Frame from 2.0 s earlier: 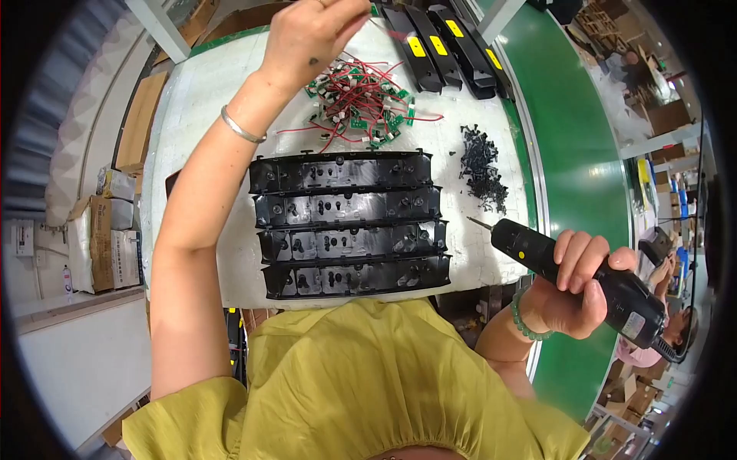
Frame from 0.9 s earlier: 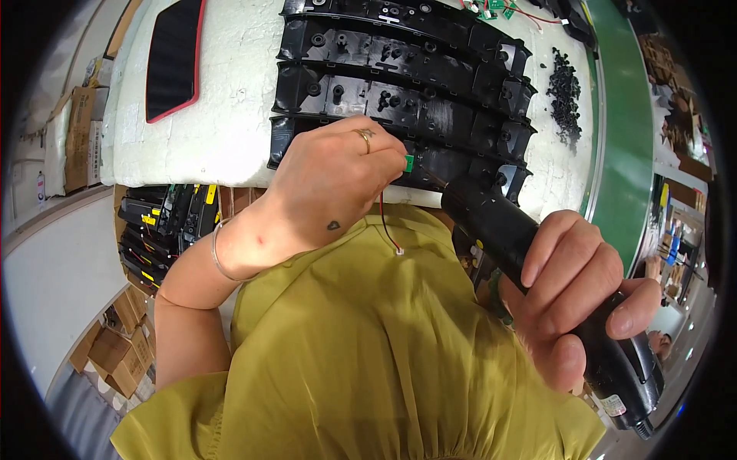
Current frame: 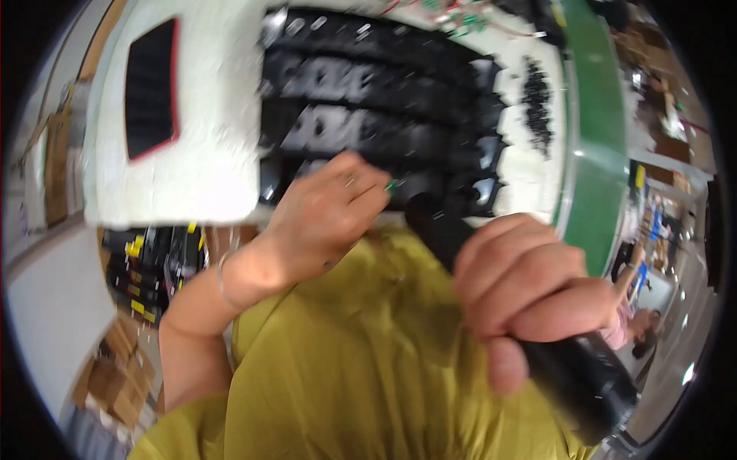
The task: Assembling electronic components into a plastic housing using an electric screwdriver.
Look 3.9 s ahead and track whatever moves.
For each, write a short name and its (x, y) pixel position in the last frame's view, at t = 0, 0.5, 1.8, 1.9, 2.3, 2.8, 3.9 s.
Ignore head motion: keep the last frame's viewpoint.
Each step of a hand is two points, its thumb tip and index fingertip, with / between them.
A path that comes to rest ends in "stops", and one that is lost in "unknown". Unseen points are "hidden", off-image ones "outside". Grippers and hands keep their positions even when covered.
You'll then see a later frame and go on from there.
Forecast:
black electric screwdriver: (512, 305) (626, 202) (614, 196) (616, 209) (617, 236) (612, 259) (476, 266)
green circuit board with red wire: (391, 186) (371, 194) (375, 229) (375, 229) (375, 229) (375, 229) (366, 189)
left hand: (360, 209)/(376, 199) (346, 214)/(363, 198) (420, 139)/(444, 120) (453, 132)/(492, 116) (477, 160)/(504, 152) (472, 169)/(487, 156) (353, 197)/(345, 188)
right hand: (481, 391)/(528, 327) (644, 222)/(657, 205) (651, 228)/(668, 203) (655, 247)/(672, 222) (659, 278)/(675, 255) (646, 324)/(668, 301) (495, 334)/(554, 295)

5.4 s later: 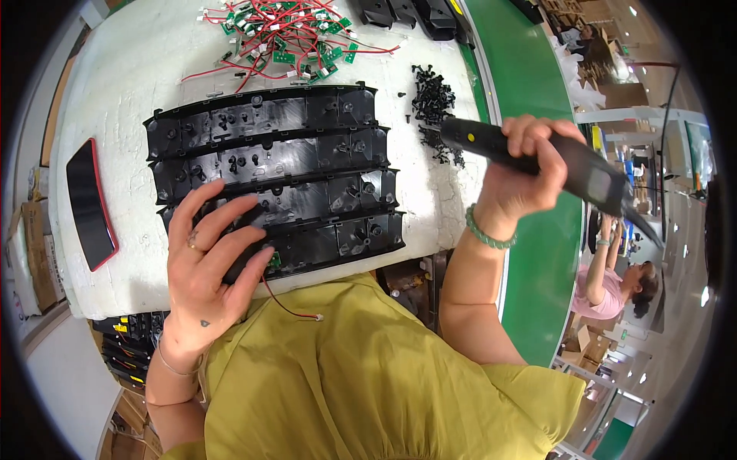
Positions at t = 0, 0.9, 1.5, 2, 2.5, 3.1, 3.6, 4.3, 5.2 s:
black electric screwdriver: (536, 155) (500, 278) (486, 297) (473, 303) (416, 339) (353, 349) (356, 360) (304, 363) (367, 354)
green circuit board with red wire: (273, 260) (273, 260) (273, 260) (273, 260) (273, 260) (273, 260) (273, 260) (259, 267) (267, 263)
left hand: (256, 251)/(250, 234) (326, 203)/(332, 193) (304, 218)/(299, 217) (299, 226)/(288, 228) (274, 243)/(283, 232) (263, 277)/(261, 260) (266, 281)/(263, 274) (253, 260)/(251, 247) (254, 259)/(250, 250)
right hand: (546, 145)/(560, 121) (571, 359)/(614, 320) (557, 388)/(603, 352) (546, 398)/(595, 365) (468, 436)/(518, 419) (395, 427)/(427, 418) (399, 447)/(429, 447) (329, 421)/(334, 411) (368, 423)/(383, 400)

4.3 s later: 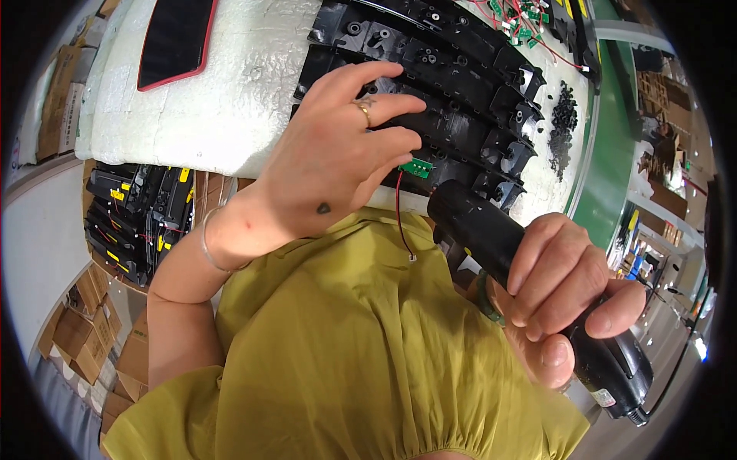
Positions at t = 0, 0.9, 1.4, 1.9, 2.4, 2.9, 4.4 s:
black electric screwdriver: (539, 285) (586, 287) (625, 203) (634, 257) (630, 264) (625, 272) (629, 265)
left hand: (392, 159)/(406, 144) (385, 159)/(393, 146) (410, 137)/(425, 123) (549, 159)/(556, 147) (552, 167)/(562, 159) (552, 169)/(563, 165) outside
right hand: (539, 355)/(597, 327) (581, 351)/(596, 328) (630, 194)/(643, 184) (646, 290)/(664, 278) (644, 311)/(663, 298) (643, 321)/(665, 307) (639, 283)/(653, 271)

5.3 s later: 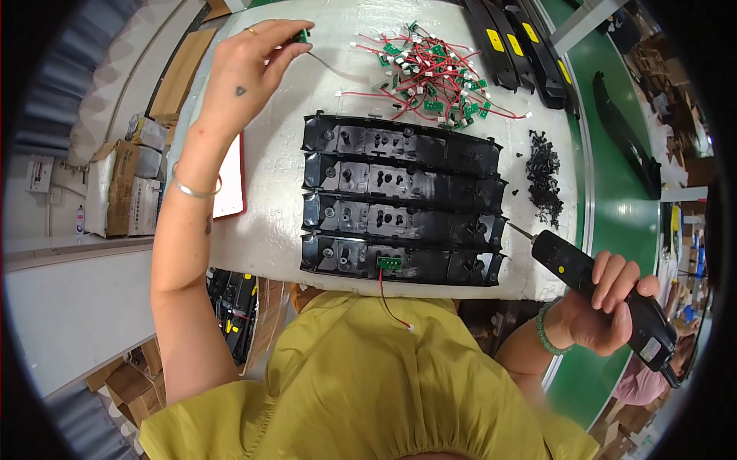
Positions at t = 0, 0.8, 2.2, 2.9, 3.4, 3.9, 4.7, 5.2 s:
black electric screwdriver: (601, 287) (498, 290) (617, 227) (618, 251) (619, 298) (612, 302) (574, 312) (460, 286)
green circuit board with red wire: (302, 37) (396, 222) (400, 219) (385, 266) (385, 266) (385, 266) (385, 266) (387, 218)
left hand: (300, 43)/(302, 25) (383, 225)/(379, 223) (384, 224)/(387, 215) (465, 212)/(471, 198) (529, 217)/(531, 205) (514, 217)/(519, 212) (466, 216)/(477, 206) (370, 221)/(370, 211)
right hand: (623, 311)/(646, 281) (506, 326)/(540, 282) (618, 210)/(633, 194) (632, 254)/(650, 232) (640, 345)/(668, 321) (632, 357)/(664, 331) (596, 379)/(634, 356) (470, 337)/(507, 296)

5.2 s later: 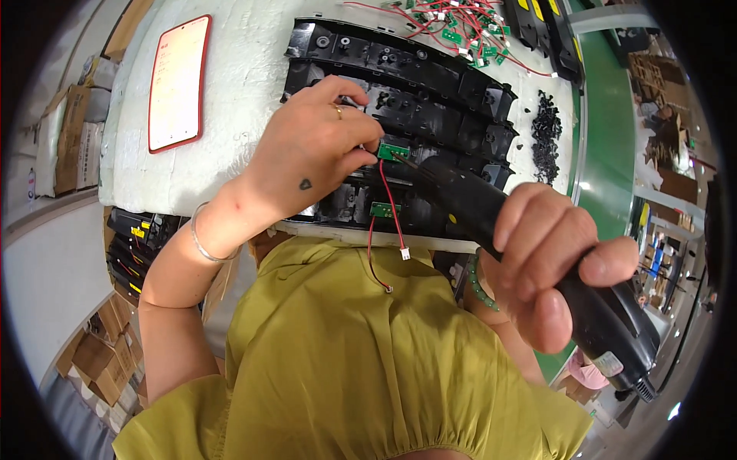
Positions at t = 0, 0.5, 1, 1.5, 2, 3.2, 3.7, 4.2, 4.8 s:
black electric screwdriver: (536, 253) (503, 240) (527, 238) (563, 280) (553, 291) (502, 304) (619, 243) (614, 246) (619, 281)
green circuit board with red wire: (393, 152) (390, 154) (395, 155) (394, 211) stops
left hand: (365, 155)/(368, 141) (369, 159)/(376, 146) (372, 145)/(382, 134) (385, 129)/(409, 133) (396, 168)/(419, 146) (369, 141)/(378, 133) (376, 138)/(387, 124) (463, 159)/(479, 144) (544, 191)/(551, 182)
right hand: (539, 316)/(600, 274) (466, 282)/(533, 247) (514, 302)/(581, 253) (604, 411)/(647, 386) (593, 416)/(639, 392) (498, 314)/(503, 263) (624, 232)/(636, 222) (624, 242)/(638, 230) (641, 328)/(662, 311)

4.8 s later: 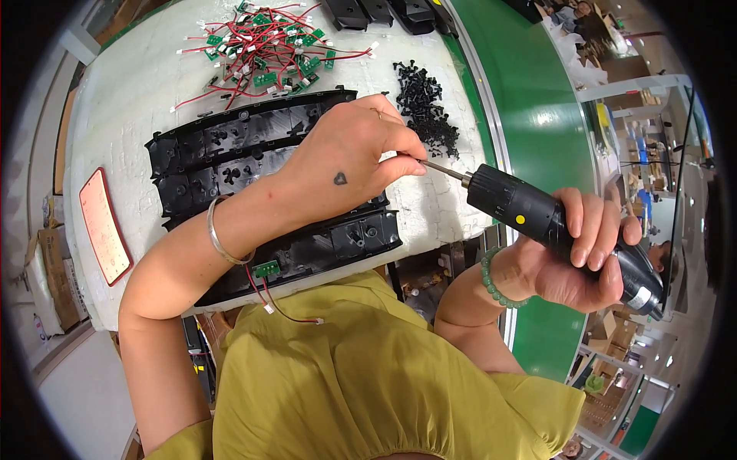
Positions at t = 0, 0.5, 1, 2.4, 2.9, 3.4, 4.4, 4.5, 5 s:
black electric screwdriver: (558, 228) (557, 234) (566, 226) (558, 236) (547, 214) (559, 227) (548, 224) (530, 206) (323, 206)
green circuit board with red wire: hidden hidden hidden hidden hidden outside (199, 6) (169, 63) (239, 171)
left hand: (417, 172)/(419, 158) (415, 178)/(424, 163) (428, 157)/(426, 145) (412, 168)/(476, 159) (272, 79)/(285, 66) outside outside (154, 72)/(172, 46) (239, 177)/(229, 176)
right hand: (616, 272)/(641, 236) (588, 285)/(617, 257) (604, 268)/(633, 235) (613, 281)/(639, 244) (605, 259)/(638, 215) (600, 256)/(628, 215) (597, 239)/(620, 196) (590, 233)/(615, 184) (390, 237)/(372, 129)

